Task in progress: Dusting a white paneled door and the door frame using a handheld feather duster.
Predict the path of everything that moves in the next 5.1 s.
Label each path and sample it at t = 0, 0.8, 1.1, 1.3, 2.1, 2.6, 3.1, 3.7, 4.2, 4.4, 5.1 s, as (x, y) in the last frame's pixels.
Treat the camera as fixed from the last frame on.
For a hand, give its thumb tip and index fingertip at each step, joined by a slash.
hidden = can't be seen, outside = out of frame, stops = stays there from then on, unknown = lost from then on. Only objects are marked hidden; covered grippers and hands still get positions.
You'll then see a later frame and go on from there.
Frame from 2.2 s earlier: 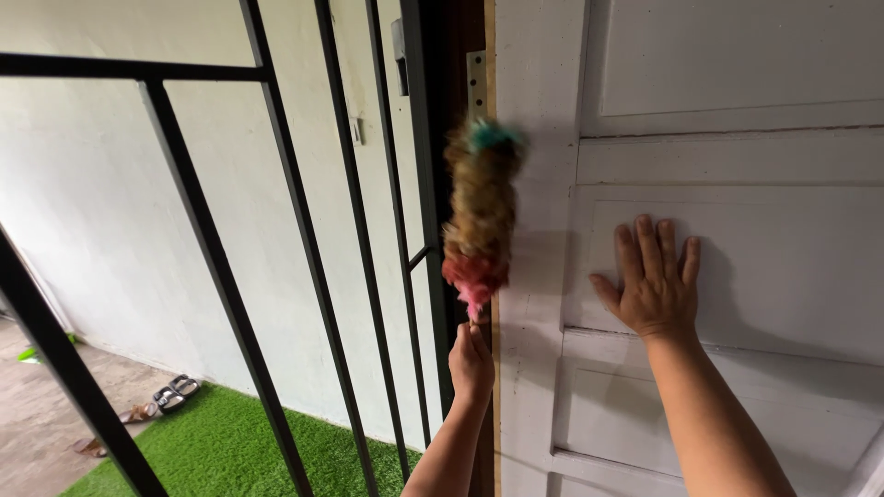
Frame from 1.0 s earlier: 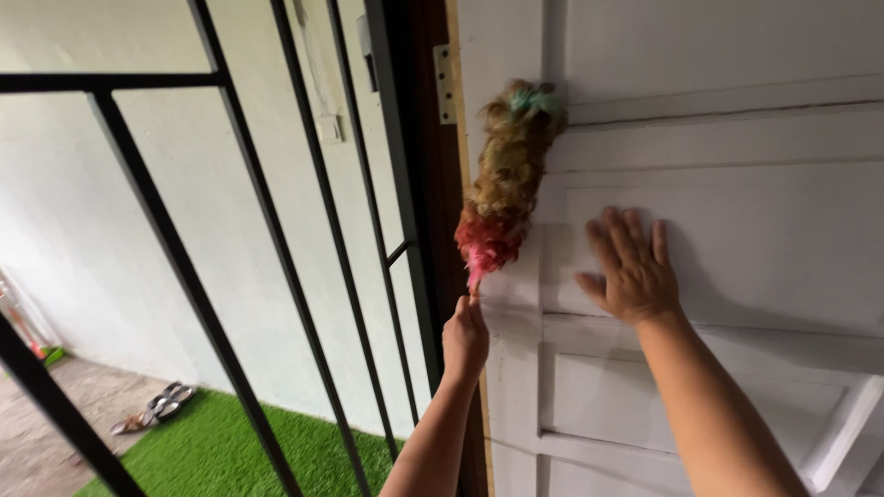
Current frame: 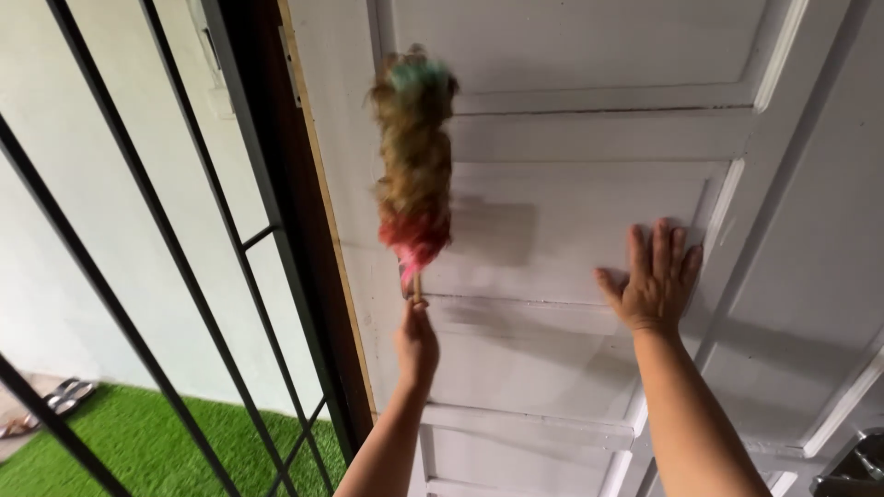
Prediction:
multicolored feather duster: (414, 179) (407, 202) (452, 190) (519, 200) (431, 175) (387, 167) (374, 85) (374, 13) (481, 18) (405, 13) (319, 65)
left hand: (425, 305)/(430, 305) (470, 307)/(479, 316) (467, 310)/(469, 319) (470, 316)/(468, 323) (461, 311)/(462, 321) (403, 294)/(407, 306) (393, 242)/(396, 258) (388, 163)/(392, 182) (466, 152)/(462, 167) (441, 148)/(446, 165) (380, 202)/(386, 209)
right hand: (590, 273)/(620, 229) (593, 259)/(625, 218) (599, 259)/(630, 220) stops

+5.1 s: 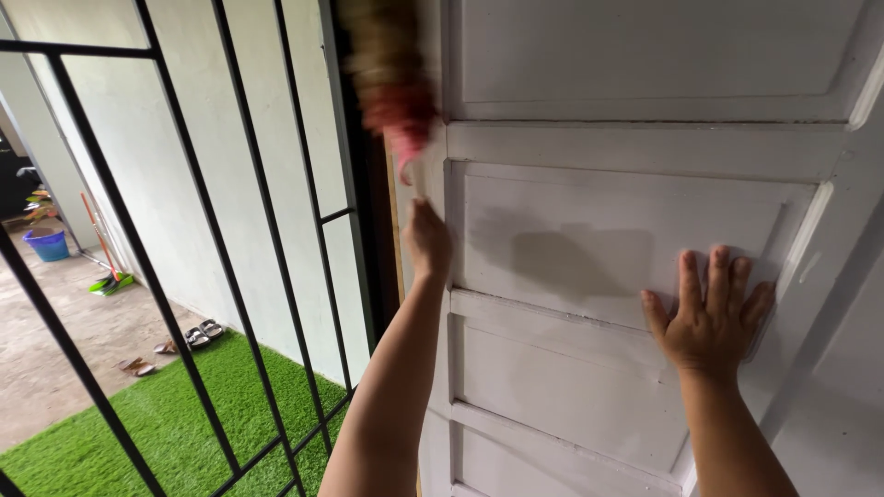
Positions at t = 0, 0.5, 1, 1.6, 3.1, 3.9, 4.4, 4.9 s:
multicolored feather duster: (392, 76) (376, 90) (394, 137) (417, 247) (405, 322) (405, 308) (376, 249) (423, 208)
left hand: (426, 200)/(433, 208) (419, 209)/(427, 219) (416, 254)/(422, 261) (410, 338)/(412, 346) (428, 397)/(427, 387) (422, 388)/(419, 376) (418, 331)/(414, 324) (411, 300)/(409, 294)

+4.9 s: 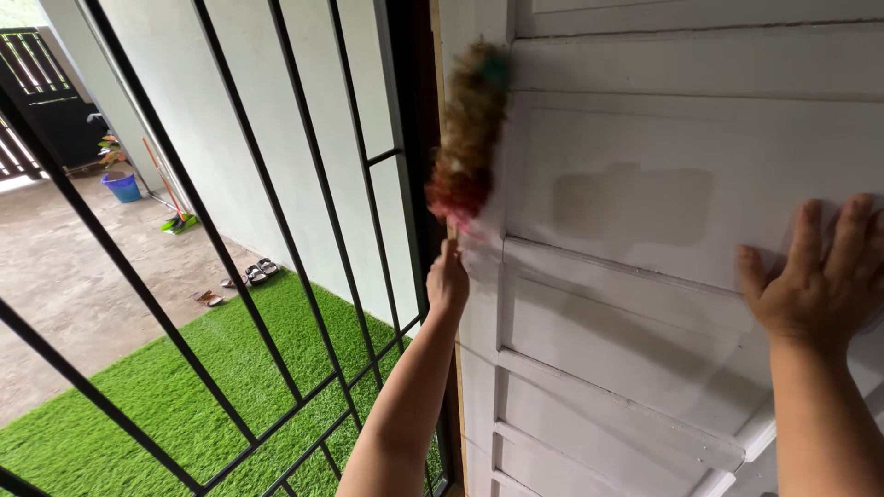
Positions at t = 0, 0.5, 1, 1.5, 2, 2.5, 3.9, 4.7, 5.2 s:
multicolored feather duster: (467, 149) (376, 100) (452, 25) outside outside outside (484, 279) (474, 310) (414, 315)
left hand: (455, 250)/(453, 243) (441, 206)/(436, 201) (456, 157)/(453, 149) (451, 102)/(448, 101) (457, 36)/(455, 35) (480, 8)/(484, 5) (487, 364)/(485, 358) (478, 395)/(477, 387) (456, 403)/(459, 396)
right hand: (744, 256)/(810, 205) (735, 253)/(795, 217) (736, 251)/(800, 208) (738, 247)/(798, 210) (735, 257)/(798, 217) (741, 256)/(809, 219) (742, 270)/(798, 222) (757, 273)/(823, 222) (761, 275)/(828, 229)

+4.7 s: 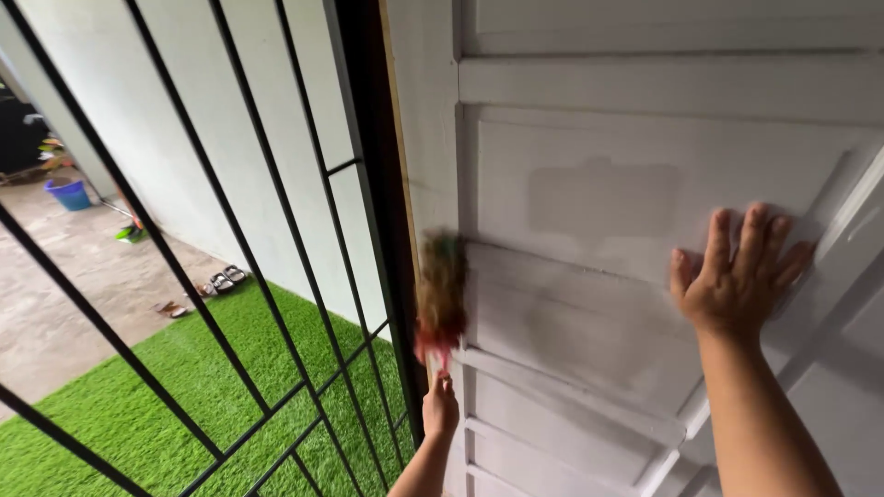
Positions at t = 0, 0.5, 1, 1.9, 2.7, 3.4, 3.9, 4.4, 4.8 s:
multicolored feather duster: (441, 304) (383, 311) (422, 328) (439, 265) (557, 179) (555, 182) (564, 190) stops
left hand: (447, 383)/(446, 376) (427, 392)/(429, 385) (435, 402)/(434, 400) (517, 339)/(517, 328) (591, 282)/(579, 265) (442, 265)/(416, 244) (420, 246)/(421, 244) (363, 248)/(374, 258) (354, 250)/(323, 231)
right hand: (677, 256)/(723, 210) (680, 257)/(728, 215) (682, 252)/(729, 210) (662, 275)/(695, 228) (630, 283)/(643, 271) (639, 283)/(657, 282) (650, 287)/(671, 281) (647, 285)/(666, 275) (648, 284)/(664, 281)

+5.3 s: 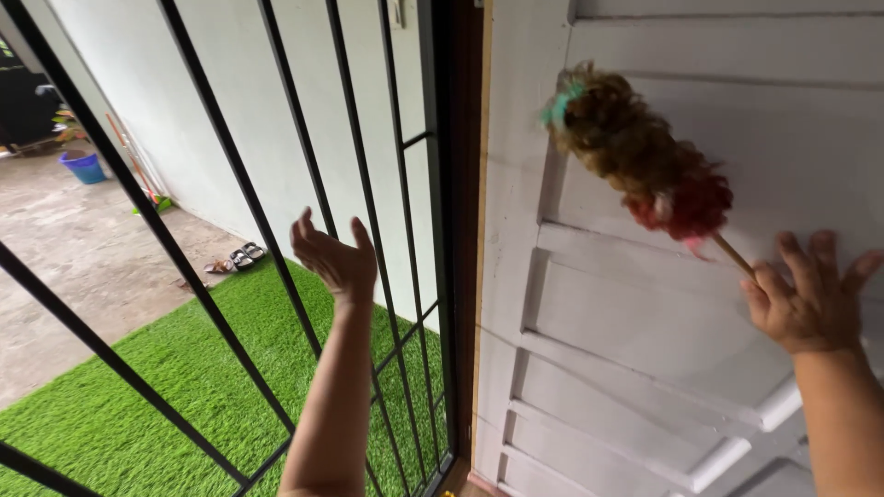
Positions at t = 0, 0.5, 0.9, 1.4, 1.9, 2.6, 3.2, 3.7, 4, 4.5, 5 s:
multicolored feather duster: (653, 168) (584, 221) (514, 298) (528, 337) (539, 304) (557, 333) (591, 350) (602, 309) (615, 300) (770, 337) (709, 282)
left hand: (354, 218)/(315, 212) (359, 228)/(362, 257) (351, 230)/(362, 256) (346, 234)/(363, 257) (346, 235)/(364, 258) (344, 234)/(358, 260) (347, 230)/(359, 255) (348, 238)/(359, 261) (344, 241)/(354, 253) (575, 343)/(551, 305) (668, 372)/(655, 314)
right hand: (746, 281)/(763, 271) (729, 286)/(730, 286) (616, 359)/(623, 358) (633, 373)/(636, 370) (649, 370)/(649, 366) (673, 377)/(675, 374) (710, 402)/(714, 396) (735, 385)/(739, 378) (760, 383)/(765, 375) outside outside

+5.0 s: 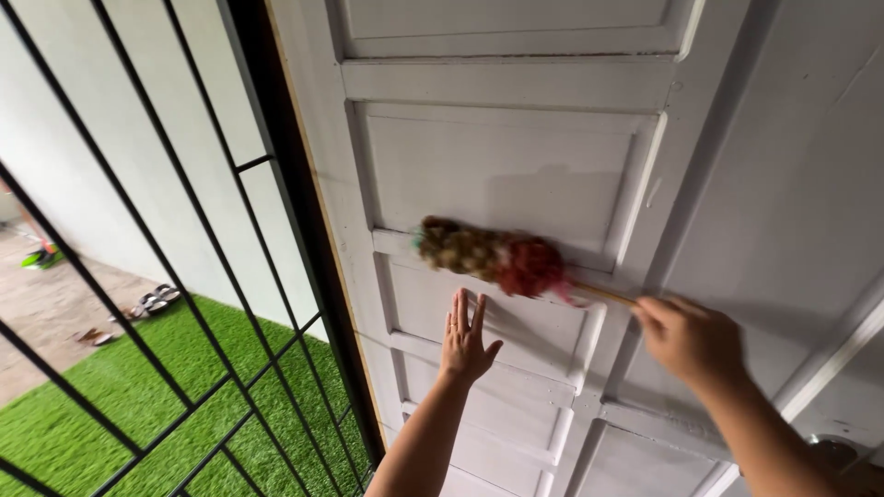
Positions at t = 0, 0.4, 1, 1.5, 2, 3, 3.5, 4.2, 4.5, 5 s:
multicolored feather duster: (500, 258) (447, 245) (721, 171) (727, 60) (642, 263) outside outside (646, 221) (638, 249) (721, 308)
left hand: (500, 343)/(480, 293) (496, 347)/(480, 295) (506, 345)/(476, 297) (585, 289)/(576, 238) (573, 288)/(573, 242) (562, 298)/(573, 244) (550, 293)/(567, 240) (536, 293)/(552, 243) (535, 290)/(549, 240) (547, 275)/(545, 251)
right hand: (635, 313)/(640, 306) (566, 290)/(572, 290) (838, 330)/(836, 331) (755, 246)/(751, 250) (618, 367)/(609, 378) (834, 145)/(828, 148) (744, 270)/(742, 273) (680, 342)/(681, 341) (661, 360)/(662, 360) (654, 396)/(656, 394)

